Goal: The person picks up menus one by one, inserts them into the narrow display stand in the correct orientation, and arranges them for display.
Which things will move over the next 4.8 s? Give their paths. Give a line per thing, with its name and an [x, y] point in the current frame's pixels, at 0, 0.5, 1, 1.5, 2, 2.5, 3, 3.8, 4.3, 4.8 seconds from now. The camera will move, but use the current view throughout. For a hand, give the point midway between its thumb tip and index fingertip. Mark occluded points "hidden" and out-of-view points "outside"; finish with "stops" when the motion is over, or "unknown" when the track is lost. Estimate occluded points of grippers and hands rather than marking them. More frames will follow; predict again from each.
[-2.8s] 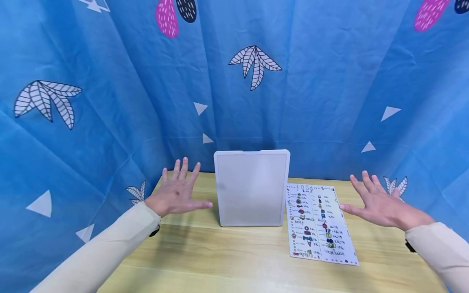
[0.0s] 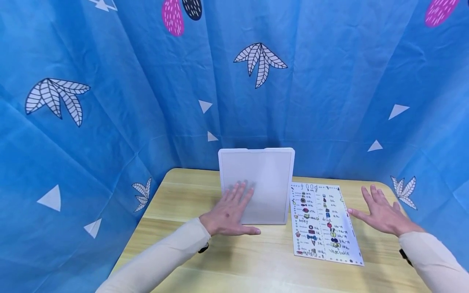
left hand: [254, 209] [265, 210] [275, 212] [284, 217] [292, 221] [296, 226] [299, 230] [302, 233] [305, 234] [304, 230]
right hand: [355, 198] [353, 194] [351, 195] [352, 197] [351, 201] [349, 205] [347, 209] [345, 213] stops

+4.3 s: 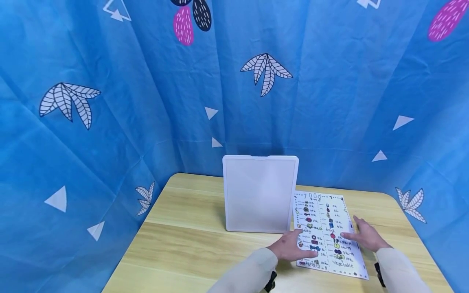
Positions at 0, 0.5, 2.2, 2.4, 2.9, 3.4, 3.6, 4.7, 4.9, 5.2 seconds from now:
hand-drawn paper food menu: [328, 231] [329, 231] [328, 223] [328, 219] [330, 213] [330, 207] [330, 206] [332, 196] [332, 193] [332, 191]
left hand: [308, 243] [308, 239] [298, 242] [297, 241] [295, 230] [292, 221] [292, 220] [290, 209] [289, 207] [288, 204]
right hand: [346, 226] [349, 224] [353, 210] [353, 206] [360, 206] [361, 207] [361, 208] [363, 201] stops

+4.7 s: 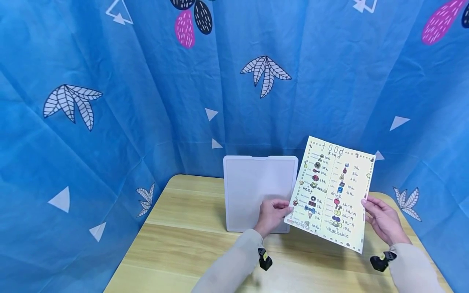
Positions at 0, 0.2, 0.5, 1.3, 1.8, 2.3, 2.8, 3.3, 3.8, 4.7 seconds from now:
hand-drawn paper food menu: [331, 195] [331, 192] [331, 189] [332, 181] [332, 178] [328, 173] [321, 169] [314, 166] [305, 159] [296, 152]
left hand: [290, 209] [289, 207] [288, 204] [287, 197] [286, 194] [280, 189] [272, 184] [266, 180] [257, 173] [245, 162]
right hand: [362, 200] [362, 198] [363, 197] [363, 191] [363, 189] [360, 185] [347, 187] [338, 185] [329, 177] [317, 174]

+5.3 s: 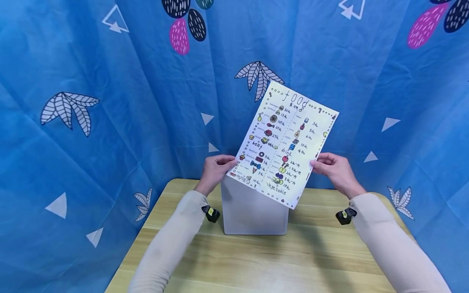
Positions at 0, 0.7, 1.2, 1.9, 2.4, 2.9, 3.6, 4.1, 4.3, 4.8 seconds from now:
hand-drawn paper food menu: [282, 146] [280, 134] [276, 124] [272, 117] [267, 109] [266, 104] [265, 97] stops
left hand: [233, 160] [229, 150] [225, 144] [222, 141] [219, 138] [218, 133] [216, 126] stops
right hand: [308, 162] [307, 150] [301, 147] [292, 153] [289, 145] [288, 139] [284, 134] stops

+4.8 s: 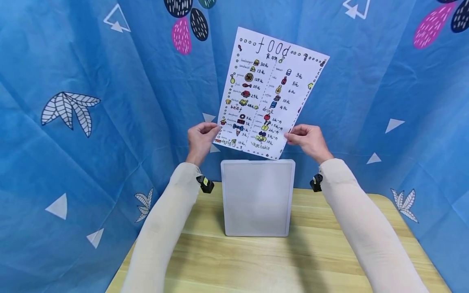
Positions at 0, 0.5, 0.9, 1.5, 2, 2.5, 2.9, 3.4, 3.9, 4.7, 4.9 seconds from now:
hand-drawn paper food menu: [266, 96] [266, 96] [266, 96] [266, 96] [266, 96] [266, 96] [267, 97] [264, 102] [262, 107] [264, 131] [265, 129]
left hand: [215, 125] [216, 125] [216, 126] [215, 125] [215, 125] [215, 124] [215, 125] [217, 131] [218, 132] [217, 137] [217, 138]
right hand: [284, 134] [284, 134] [284, 135] [283, 135] [283, 135] [283, 136] [283, 137] [286, 139] [287, 140] [294, 124] [297, 118]

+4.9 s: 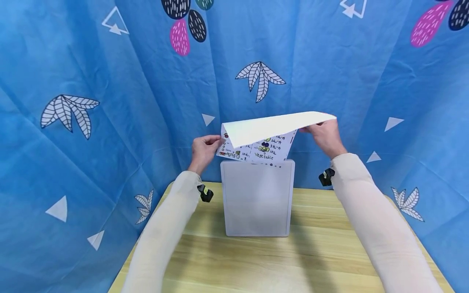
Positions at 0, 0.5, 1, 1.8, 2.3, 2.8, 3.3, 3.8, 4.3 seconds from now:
hand-drawn paper food menu: [267, 129] [263, 112] [268, 109] [273, 109] [273, 109] [273, 109] [272, 111] [268, 111] [264, 113]
left hand: [219, 139] [221, 139] [222, 139] [225, 138] [225, 138] [225, 139] [226, 143] [225, 147] [224, 150]
right hand: [298, 117] [300, 106] [303, 107] [308, 109] [308, 109] [309, 109] [307, 108] [304, 105] [299, 105]

